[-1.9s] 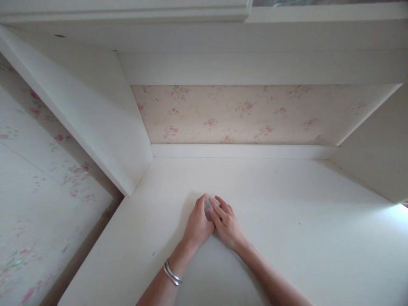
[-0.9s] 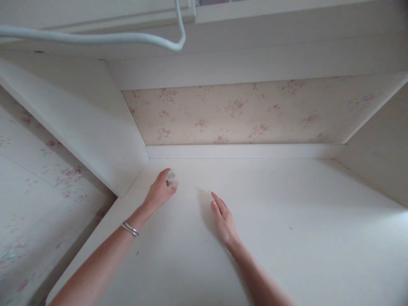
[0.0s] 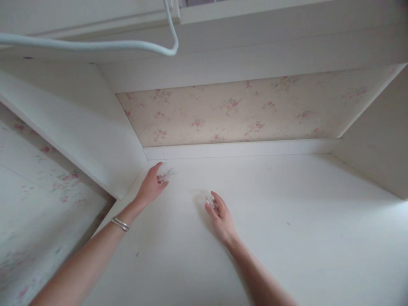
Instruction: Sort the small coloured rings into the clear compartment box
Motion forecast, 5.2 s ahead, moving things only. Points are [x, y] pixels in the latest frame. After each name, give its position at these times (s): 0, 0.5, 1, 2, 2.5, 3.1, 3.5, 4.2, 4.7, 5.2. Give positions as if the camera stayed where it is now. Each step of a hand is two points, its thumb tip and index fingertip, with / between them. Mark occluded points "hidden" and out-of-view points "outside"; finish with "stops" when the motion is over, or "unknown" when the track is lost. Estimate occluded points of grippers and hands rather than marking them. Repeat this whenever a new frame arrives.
clear plastic compartment box: [211, 202] [207, 203] [205, 205] [201, 204] [200, 204] [201, 206] [203, 212] [209, 206] [210, 206] [203, 200]
left hand: [168, 181]/[163, 164] [210, 212]/[199, 192] [210, 217]/[201, 195] [198, 202]/[196, 191] [198, 202]/[194, 194] [195, 201]/[197, 195] [197, 201]/[202, 200] [202, 206]/[205, 203] [205, 210]/[206, 222] [198, 203]/[202, 215]
right hand: [208, 205]/[211, 193] [206, 210]/[212, 194] [202, 211]/[208, 193] [213, 201]/[210, 194] [212, 203]/[206, 196] [213, 204]/[209, 198] [212, 201]/[208, 201] [220, 198]/[214, 198] [220, 197]/[215, 198] [208, 205]/[205, 208]

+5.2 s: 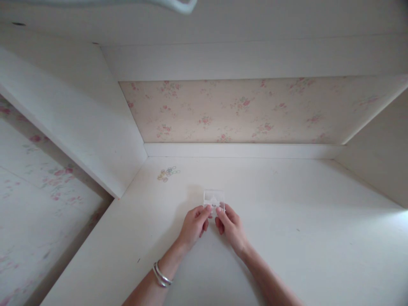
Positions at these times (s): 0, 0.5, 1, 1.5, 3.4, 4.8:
clear plastic compartment box: [214, 203] [219, 209] [215, 224] [207, 212] [281, 188] [285, 188]
bunch of small coloured rings: [167, 174] [167, 174] [167, 174] [167, 174] [167, 174] [225, 195]
left hand: [209, 206]/[212, 219] [214, 211]/[213, 226] [210, 207]/[211, 224] [200, 200]/[208, 211] [199, 204]/[199, 206] [216, 189]/[215, 180]
right hand: [219, 209]/[214, 212] [229, 205]/[220, 209] [222, 207]/[220, 220] [218, 210]/[210, 210] [278, 199]/[274, 198] [211, 231]/[209, 239]

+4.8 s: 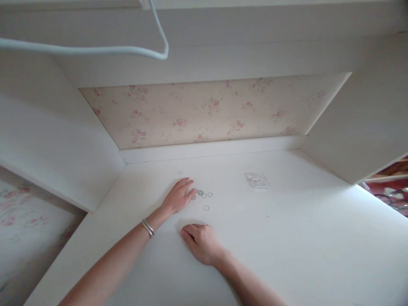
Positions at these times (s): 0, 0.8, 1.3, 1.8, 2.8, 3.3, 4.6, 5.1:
bunch of small coloured rings: [200, 195] [203, 196] [200, 196] [191, 197] [196, 196] stops
left hand: [192, 189]/[192, 181] [198, 191]/[200, 188] [196, 193]/[199, 191] [186, 204]/[188, 200] [184, 190]/[187, 187] [186, 221]/[188, 225] [178, 215]/[177, 227] [173, 212]/[172, 223]
right hand: [185, 231]/[184, 239] [194, 220]/[191, 225] [206, 205]/[203, 199] [201, 194]/[198, 195] [205, 212]/[203, 213] [202, 218]/[199, 219] [193, 219]/[190, 217] [189, 215]/[189, 217]

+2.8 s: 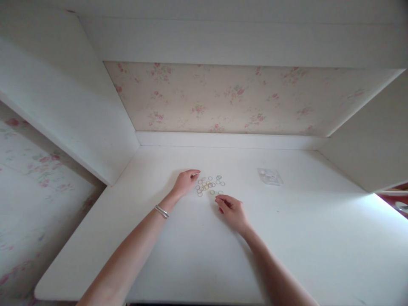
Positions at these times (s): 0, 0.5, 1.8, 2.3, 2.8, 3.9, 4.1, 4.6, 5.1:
small pink ring: hidden hidden hidden [203, 192] [202, 200] [199, 208] stops
small pink ring: hidden hidden hidden hidden hidden [199, 195] [199, 199] [200, 208] [199, 208]
left hand: [198, 176]/[201, 174] [202, 204]/[202, 208] [195, 197]/[192, 208] [189, 194]/[188, 204] [189, 194]/[189, 204] [198, 199]/[200, 200] [197, 202]/[199, 203] [197, 209]/[201, 211] [191, 201]/[193, 202]
right hand: [219, 199]/[215, 199] [216, 203]/[212, 204] [207, 203]/[203, 201] [203, 200]/[201, 201] [203, 207]/[201, 209] [217, 195]/[214, 196] stops

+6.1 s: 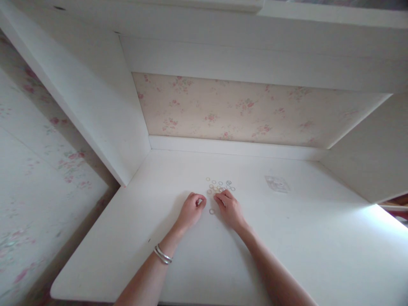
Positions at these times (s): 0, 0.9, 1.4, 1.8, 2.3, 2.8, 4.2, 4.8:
small pink ring: [214, 196] [213, 210] [213, 211] hidden hidden hidden hidden hidden
small pink ring: hidden [210, 191] [210, 191] [211, 196] [216, 210] [215, 211] hidden hidden
small yellow ring: hidden hidden hidden hidden [227, 195] [227, 197] [220, 211] [218, 212]
left hand: [205, 200]/[206, 201] [206, 201]/[208, 202] [210, 194]/[212, 193] [211, 197]/[212, 200] [217, 210]/[218, 214] [214, 207]/[214, 210] [209, 203]/[208, 204] [209, 203]/[208, 204]
right hand: [217, 199]/[214, 200] [220, 208]/[216, 210] [233, 195]/[229, 196] [234, 194]/[230, 195] [234, 194]/[229, 195] [230, 197]/[226, 197] [225, 212]/[220, 213] [228, 209]/[224, 210]

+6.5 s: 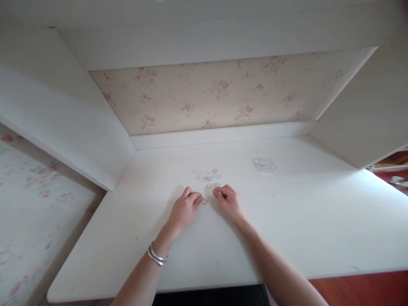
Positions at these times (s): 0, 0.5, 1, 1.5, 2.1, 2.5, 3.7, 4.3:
small yellow ring: hidden [202, 179] [200, 181] [203, 201] [204, 202] hidden hidden hidden
small green ring: [209, 185] [209, 185] [209, 185] [209, 185] [209, 185] [209, 189] [208, 201] [209, 202]
left hand: [199, 197]/[202, 198] [181, 186]/[183, 187] [181, 187]/[183, 187] [182, 188]/[184, 189] [183, 188]/[185, 189] stops
right hand: [216, 191]/[212, 193] [207, 187]/[205, 187] [201, 182]/[200, 185] [205, 200]/[203, 202] [212, 189]/[209, 187] [211, 191]/[209, 194] [203, 203]/[202, 205] [219, 191]/[216, 191]

